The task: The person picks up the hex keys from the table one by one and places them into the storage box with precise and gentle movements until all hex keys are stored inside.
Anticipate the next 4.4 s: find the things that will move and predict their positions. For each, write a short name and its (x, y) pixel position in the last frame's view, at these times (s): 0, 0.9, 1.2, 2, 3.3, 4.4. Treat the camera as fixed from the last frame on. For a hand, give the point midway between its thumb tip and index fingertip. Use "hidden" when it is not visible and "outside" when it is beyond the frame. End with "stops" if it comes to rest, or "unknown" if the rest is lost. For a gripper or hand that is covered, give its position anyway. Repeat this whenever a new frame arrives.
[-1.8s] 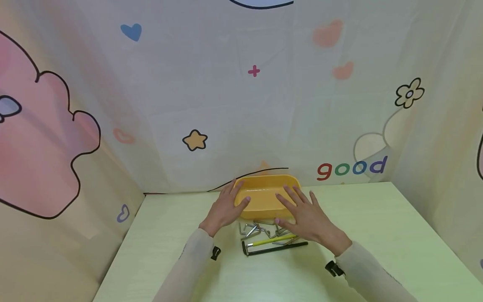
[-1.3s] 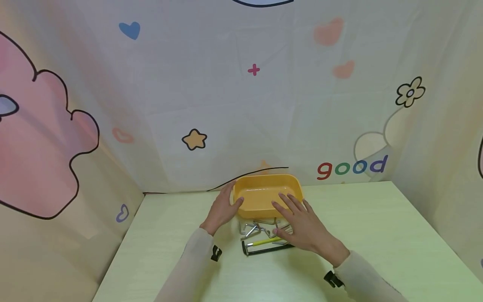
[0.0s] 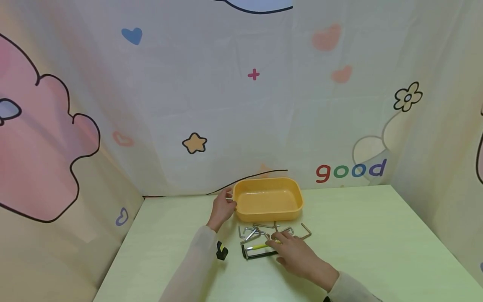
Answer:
large black hex key: (272, 253) (273, 253) (273, 253) (274, 256) (275, 241) (277, 213)
right hand: (272, 244) (272, 246) (272, 246) (271, 248) (274, 235) (277, 211)

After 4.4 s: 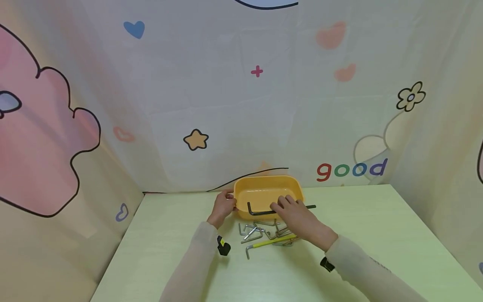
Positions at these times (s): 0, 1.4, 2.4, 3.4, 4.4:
large black hex key: (278, 211) (271, 193) (270, 198) (266, 206) (266, 206)
right hand: (278, 209) (271, 191) (268, 196) (265, 195) (271, 205)

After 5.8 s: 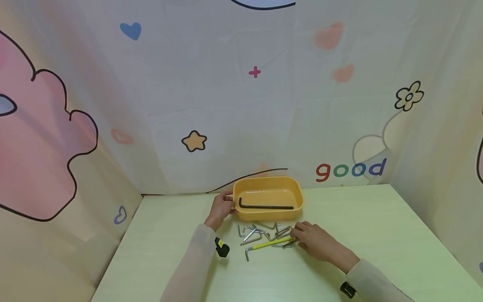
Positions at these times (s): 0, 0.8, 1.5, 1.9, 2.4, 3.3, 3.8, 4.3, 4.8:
thin bronze hex key: (294, 242) (296, 248) (296, 245) (295, 240) (293, 234) (298, 222) (290, 217) (281, 207) (273, 199)
right hand: (294, 235) (295, 239) (296, 239) (295, 235) (294, 231) (292, 222) (288, 214) (281, 204) (274, 197)

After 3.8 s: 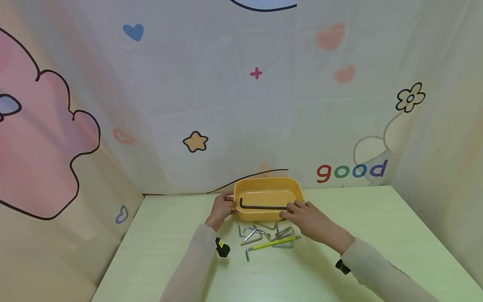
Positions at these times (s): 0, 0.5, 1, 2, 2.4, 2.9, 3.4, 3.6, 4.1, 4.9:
thin bronze hex key: (290, 217) (280, 208) (272, 200) (265, 192) (262, 191) (267, 204) stops
right hand: (288, 215) (281, 205) (274, 198) (270, 192) (266, 193) (261, 193) (261, 193) (260, 196) (258, 201) (263, 223)

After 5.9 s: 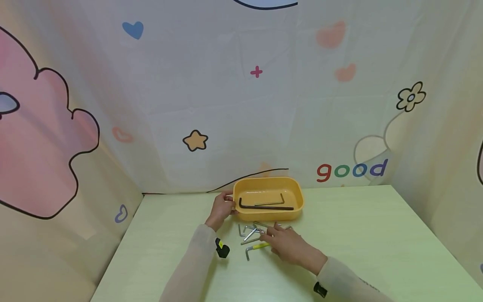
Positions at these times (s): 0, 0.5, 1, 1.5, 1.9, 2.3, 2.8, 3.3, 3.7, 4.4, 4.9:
long yellow hex key: (266, 244) (268, 243) (270, 243) (270, 244) (270, 239) (272, 236) (273, 229) (273, 221) (273, 215) (274, 204) (273, 197)
right hand: (266, 239) (267, 238) (265, 237) (265, 237) (266, 233) (269, 232) (270, 224) (270, 217) (272, 212) (272, 201) (271, 197)

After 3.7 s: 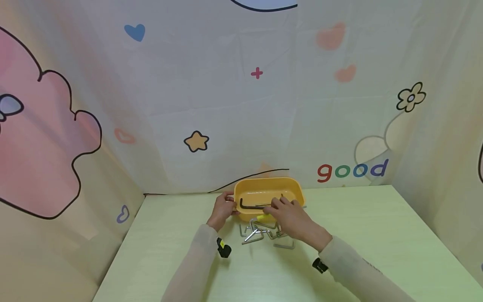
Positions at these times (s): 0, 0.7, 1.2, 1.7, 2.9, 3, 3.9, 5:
long yellow hex key: (274, 215) (275, 204) (274, 197) (272, 192) (269, 193) (270, 193) (269, 200) (269, 200)
right hand: (272, 212) (272, 202) (271, 197) (269, 191) (265, 192) (265, 191) (265, 186) (268, 204)

